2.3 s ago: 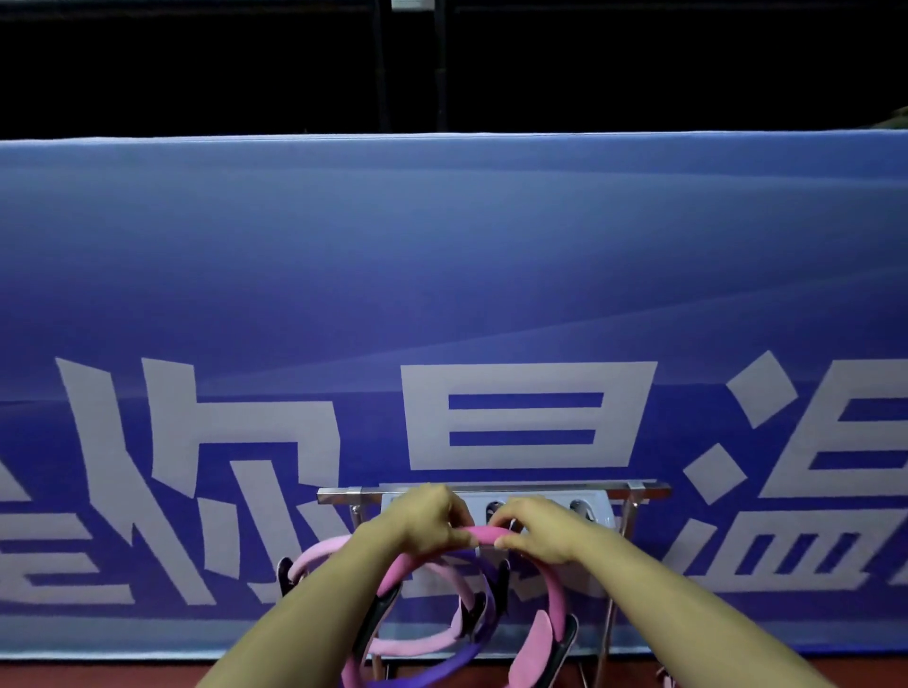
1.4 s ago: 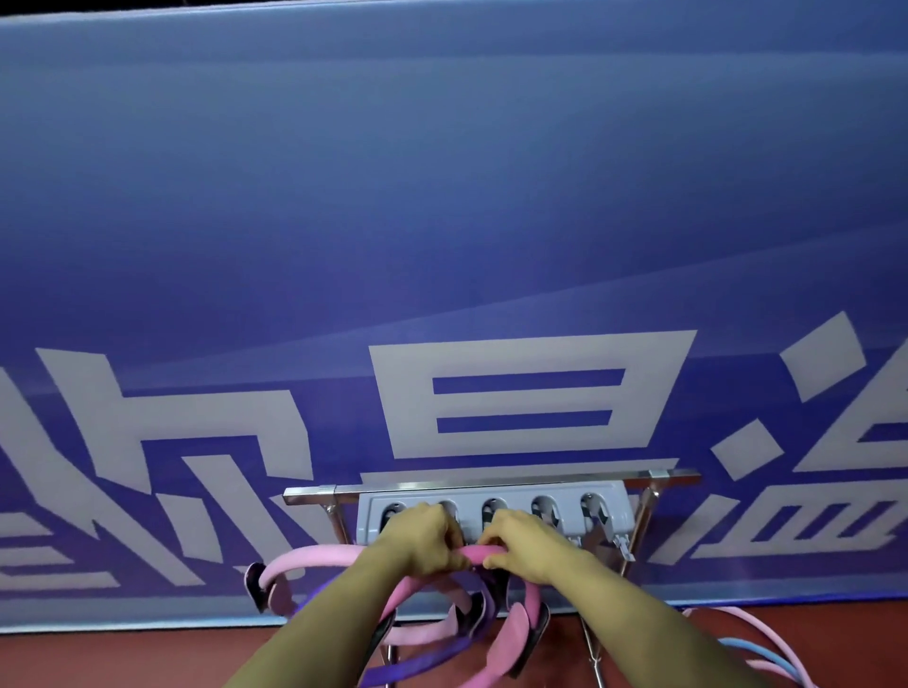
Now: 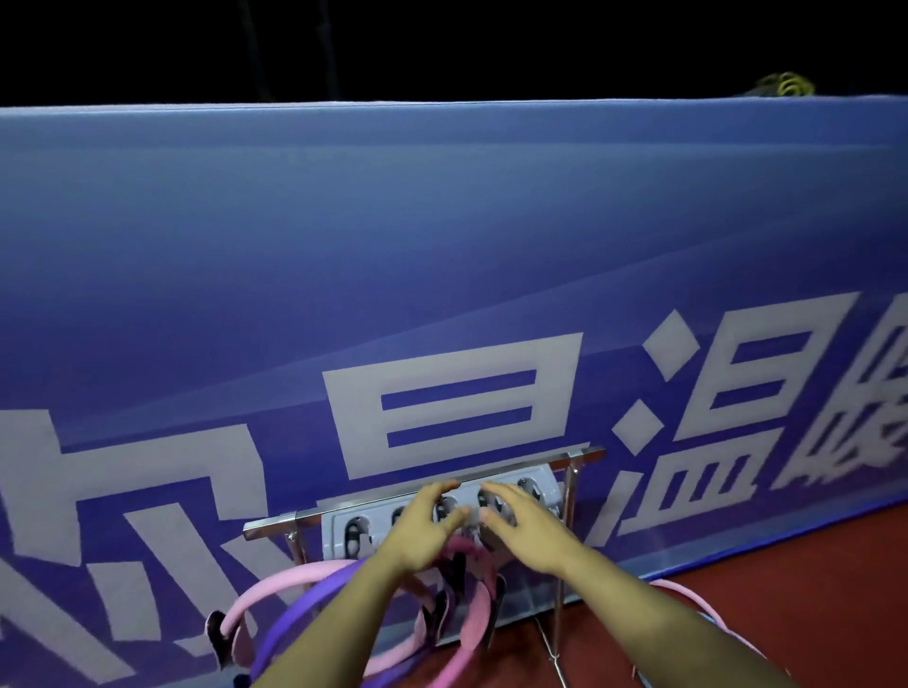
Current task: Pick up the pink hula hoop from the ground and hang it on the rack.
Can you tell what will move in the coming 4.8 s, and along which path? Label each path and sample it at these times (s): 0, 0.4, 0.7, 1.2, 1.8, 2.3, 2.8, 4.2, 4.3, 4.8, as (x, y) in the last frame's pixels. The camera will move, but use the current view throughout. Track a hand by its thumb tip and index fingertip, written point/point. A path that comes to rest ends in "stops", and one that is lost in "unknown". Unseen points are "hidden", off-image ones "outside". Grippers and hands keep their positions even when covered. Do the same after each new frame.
light pink ring: (674, 634) (674, 634) (674, 634) (674, 634) (674, 634) (674, 634) (674, 634) (688, 632) (702, 631) (737, 562)
left hand: (469, 506)/(459, 483) (593, 493)/(589, 471) (820, 521)/(788, 486) outside outside (872, 437)/(862, 425) (804, 464)/(789, 456) (696, 595)/(692, 587) (703, 586)/(699, 580) (737, 507)/(731, 498)
right hand: (481, 508)/(481, 481) (679, 498)/(668, 468) (889, 529)/(858, 494) outside outside (901, 444)/(884, 438) (820, 480)/(806, 475) (713, 662)/(719, 664) (722, 650)/(729, 656) (739, 542)/(741, 546)

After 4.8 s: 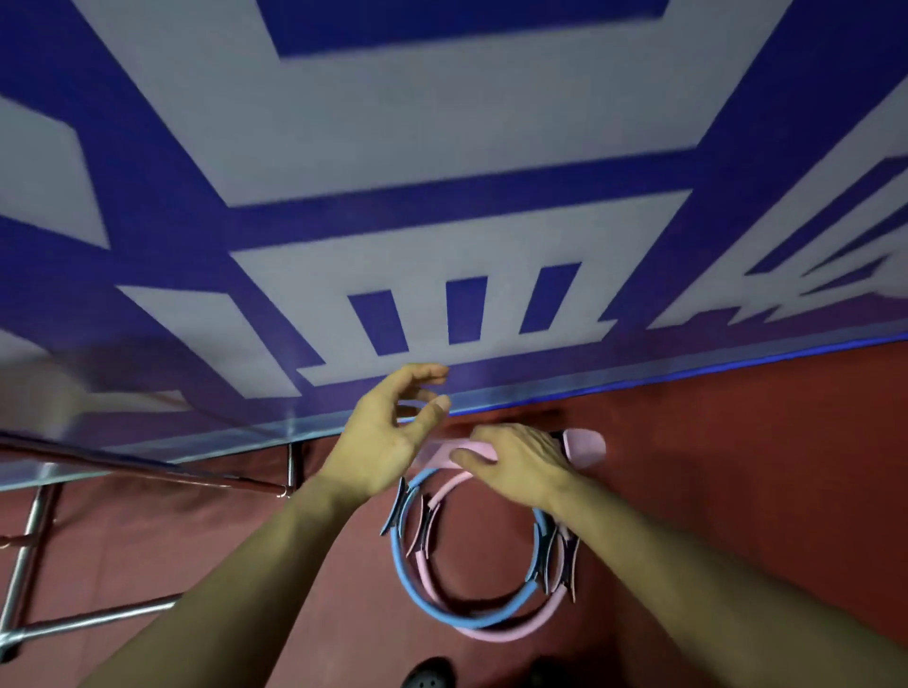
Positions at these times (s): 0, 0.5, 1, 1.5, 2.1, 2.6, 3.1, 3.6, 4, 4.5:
light pink ring: (497, 454) (453, 381) hidden hidden hidden outside outside outside outside outside

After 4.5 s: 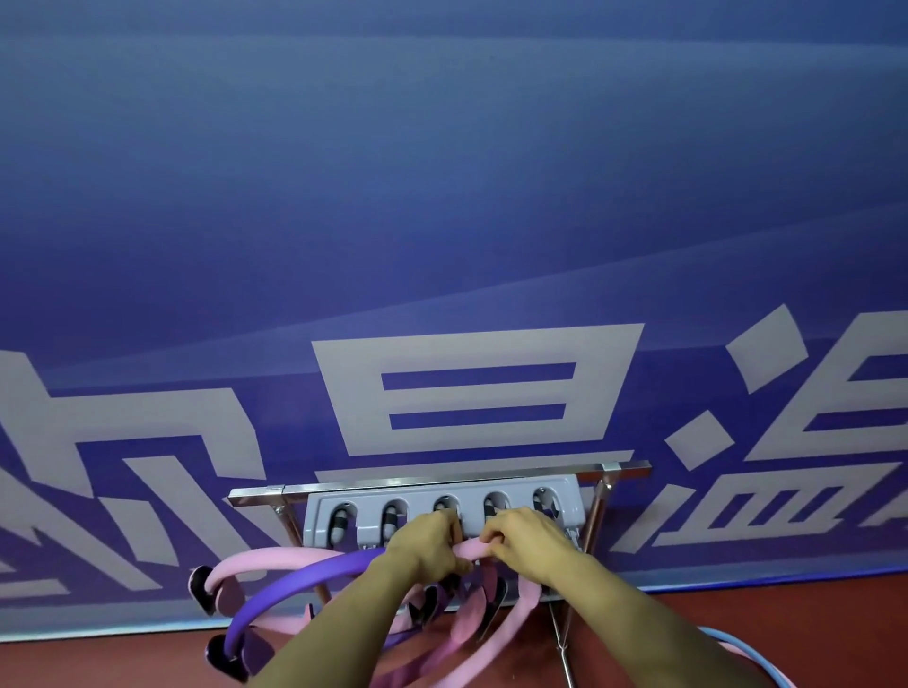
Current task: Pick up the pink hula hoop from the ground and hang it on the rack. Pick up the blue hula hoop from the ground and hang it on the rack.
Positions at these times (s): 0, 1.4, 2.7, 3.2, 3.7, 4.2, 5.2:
light pink ring: (457, 627) (437, 621) stops
left hand: (469, 566)/(452, 541) (625, 557)/(618, 509) outside outside outside (898, 608)/(864, 585) outside
right hand: (497, 539)/(482, 537) (669, 571)/(669, 523) outside outside outside outside/(887, 587) outside

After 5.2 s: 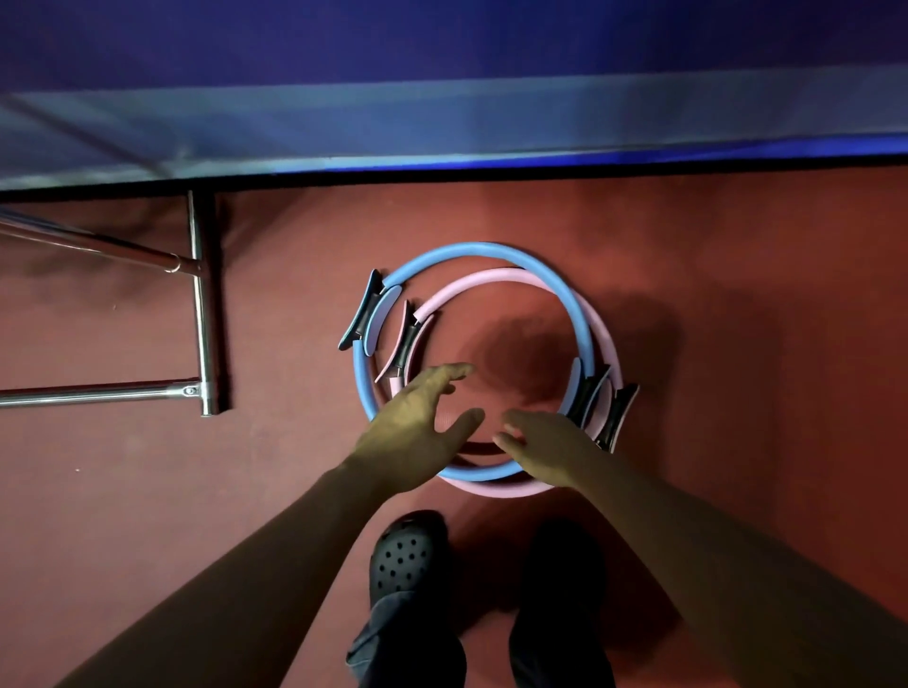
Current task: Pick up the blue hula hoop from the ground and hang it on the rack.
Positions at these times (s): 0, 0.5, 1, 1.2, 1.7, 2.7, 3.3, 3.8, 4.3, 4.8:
blue ring: (474, 362) (474, 363) (483, 376) (483, 371) (558, 252) hidden hidden hidden hidden hidden
left hand: (479, 410)/(475, 368) (487, 408)/(487, 367) (497, 424)/(496, 383) (507, 417)/(504, 368) unknown
right hand: (497, 436)/(502, 426) (527, 468)/(530, 452) (567, 511)/(558, 476) (547, 489)/(559, 449) unknown

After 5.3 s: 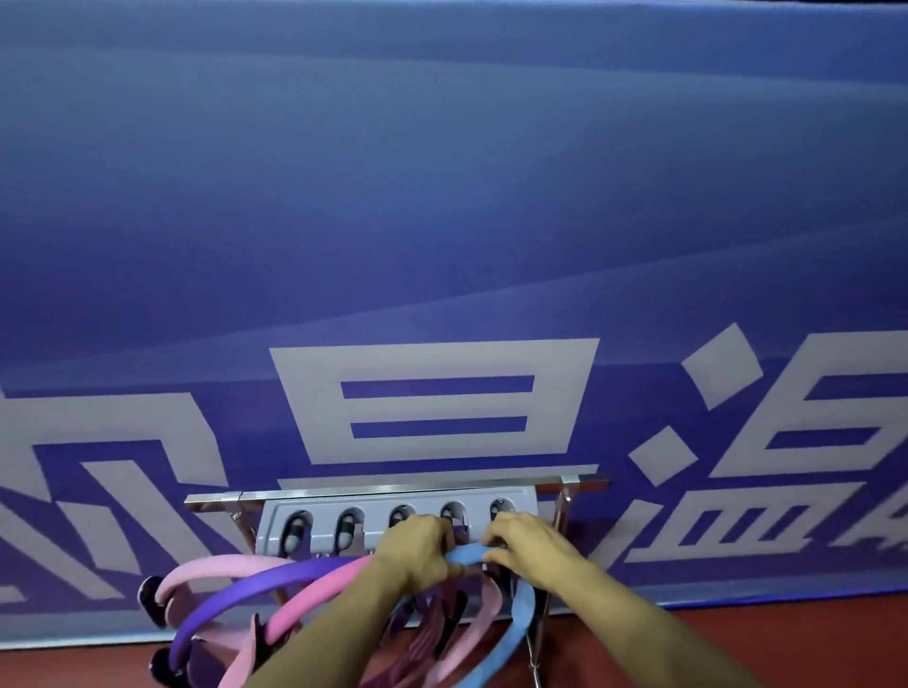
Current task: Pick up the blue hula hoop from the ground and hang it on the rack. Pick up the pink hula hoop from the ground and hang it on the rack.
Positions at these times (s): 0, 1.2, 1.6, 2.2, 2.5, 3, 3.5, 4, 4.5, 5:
blue ring: (447, 631) (467, 619) stops
left hand: (470, 565)/(446, 549) (522, 529)/(516, 499) (705, 574)/(691, 535) outside outside outside outside outside (850, 671)/(833, 651) outside/(794, 667)
right hand: (483, 549)/(483, 536) (542, 537)/(542, 510) (755, 595)/(744, 555) outside outside outside outside outside (854, 674)/(844, 662) outside

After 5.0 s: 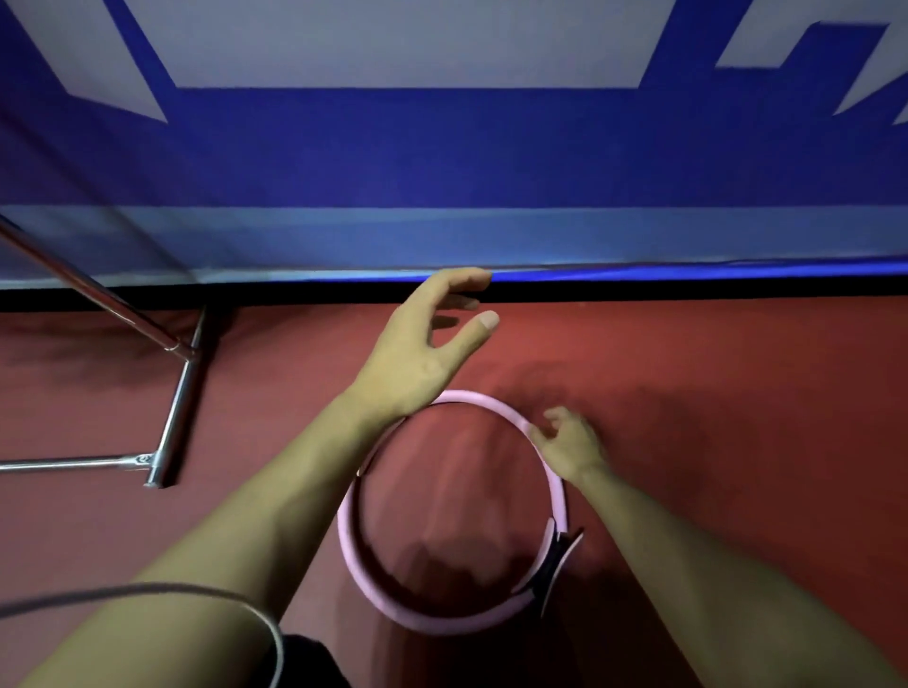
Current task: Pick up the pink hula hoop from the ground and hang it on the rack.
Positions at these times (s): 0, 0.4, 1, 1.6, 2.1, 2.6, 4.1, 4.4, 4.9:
light pink ring: (454, 512) (443, 521) (422, 388) hidden hidden hidden hidden hidden hidden
left hand: (490, 316)/(486, 281) (473, 332)/(471, 288) outside unknown
right hand: (526, 428)/(543, 421) (533, 496)/(552, 492) (457, 296)/(485, 314) unknown

